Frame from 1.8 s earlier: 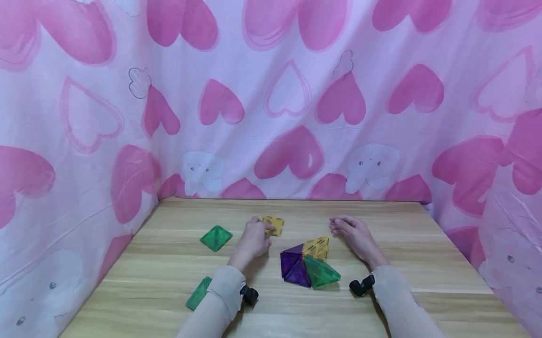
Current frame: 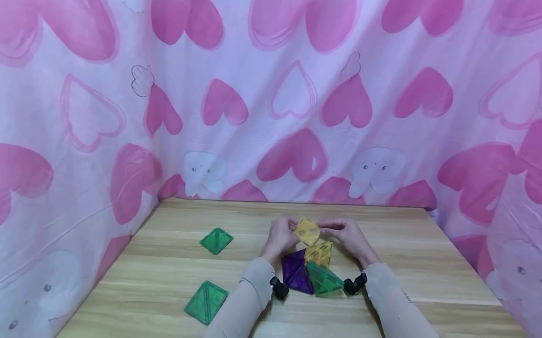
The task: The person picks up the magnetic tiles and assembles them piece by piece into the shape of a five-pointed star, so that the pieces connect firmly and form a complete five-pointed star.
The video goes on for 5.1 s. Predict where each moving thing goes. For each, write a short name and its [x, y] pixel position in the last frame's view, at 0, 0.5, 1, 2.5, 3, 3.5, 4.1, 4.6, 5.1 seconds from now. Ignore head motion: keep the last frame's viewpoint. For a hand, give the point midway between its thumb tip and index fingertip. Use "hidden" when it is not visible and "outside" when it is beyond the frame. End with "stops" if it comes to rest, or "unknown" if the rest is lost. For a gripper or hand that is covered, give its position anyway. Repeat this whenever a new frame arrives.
yellow magnetic tile pair: [307, 231] [307, 228] [308, 231] [288, 238] [292, 238] [292, 238] [306, 219] [312, 215] [312, 215]
purple, green and yellow tile assembly: [308, 269] [308, 269] [308, 269] [310, 257] [312, 256] [312, 256] [316, 240] stops
left hand: [299, 234] [299, 229] [299, 226] [279, 231] [284, 230] [289, 235] [271, 224] [226, 232] [225, 241]
right hand: [321, 228] [323, 227] [324, 227] [323, 233] [323, 230] [324, 231] [340, 223] [347, 221] [350, 216]

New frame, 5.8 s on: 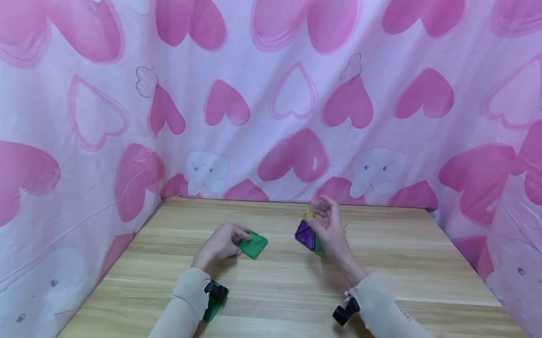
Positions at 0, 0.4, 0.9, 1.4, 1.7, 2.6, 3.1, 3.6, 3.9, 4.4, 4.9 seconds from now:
yellow magnetic tile pair: [310, 214] [310, 214] [310, 214] [310, 214] [310, 214] [310, 214] [310, 214] [310, 214] [310, 214] [298, 223] [291, 228]
green magnetic tile pair: [252, 244] [256, 244] [263, 250] [267, 254] [267, 254] [268, 247] [264, 244] [263, 245] [265, 244] [265, 240] [272, 240]
purple, green and yellow tile assembly: [312, 236] [312, 236] [312, 236] [312, 236] [312, 236] [312, 236] [312, 236] [312, 236] [318, 232] [302, 242] [297, 252]
left hand: [246, 247] [247, 248] [254, 250] [256, 254] [256, 254] [259, 239] [253, 235] [253, 237] [254, 236] [254, 232] [260, 232]
right hand: [315, 208] [281, 242] [279, 253] [279, 256] [278, 256] [282, 248] [292, 229] [348, 214] [343, 222] [327, 234] [322, 241]

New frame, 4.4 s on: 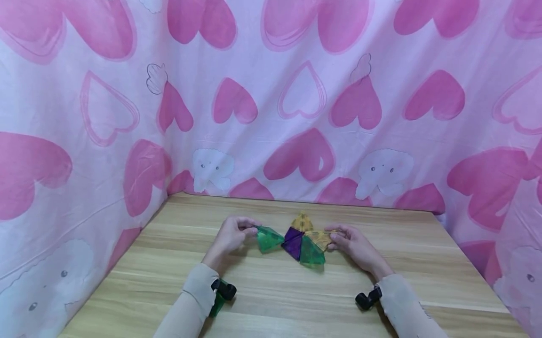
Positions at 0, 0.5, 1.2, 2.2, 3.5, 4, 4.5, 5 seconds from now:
yellow magnetic tile pair: [302, 223] [294, 228] [297, 226] [313, 215] [322, 217] stops
green magnetic tile pair: [268, 238] [275, 239] [278, 236] [292, 219] [301, 220] stops
green magnetic tile pair: [218, 303] [218, 303] [218, 303] [218, 303] [224, 281] [253, 256] [262, 250] [262, 250]
purple, green and yellow tile assembly: [304, 244] [299, 253] [301, 251] [311, 235] [321, 237] stops
left hand: [258, 231] [264, 231] [265, 228] [253, 233] [227, 284] [245, 257] [258, 251] [259, 256]
right hand: [331, 234] [326, 241] [328, 238] [334, 231] [349, 224] [357, 228] [357, 225] [341, 210]

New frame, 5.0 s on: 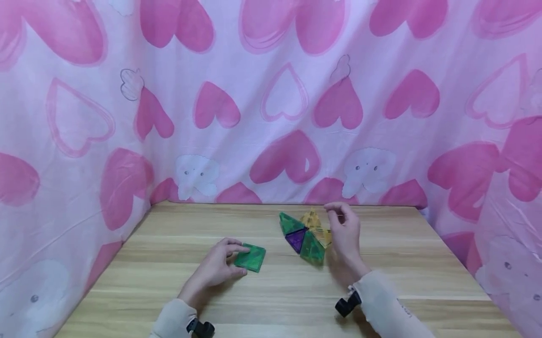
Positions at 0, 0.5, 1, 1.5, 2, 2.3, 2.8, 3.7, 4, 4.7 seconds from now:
right hand: [328, 211] [275, 240] [263, 264] [264, 264] [264, 259] [266, 255] [265, 255] [337, 213] [324, 229] unknown

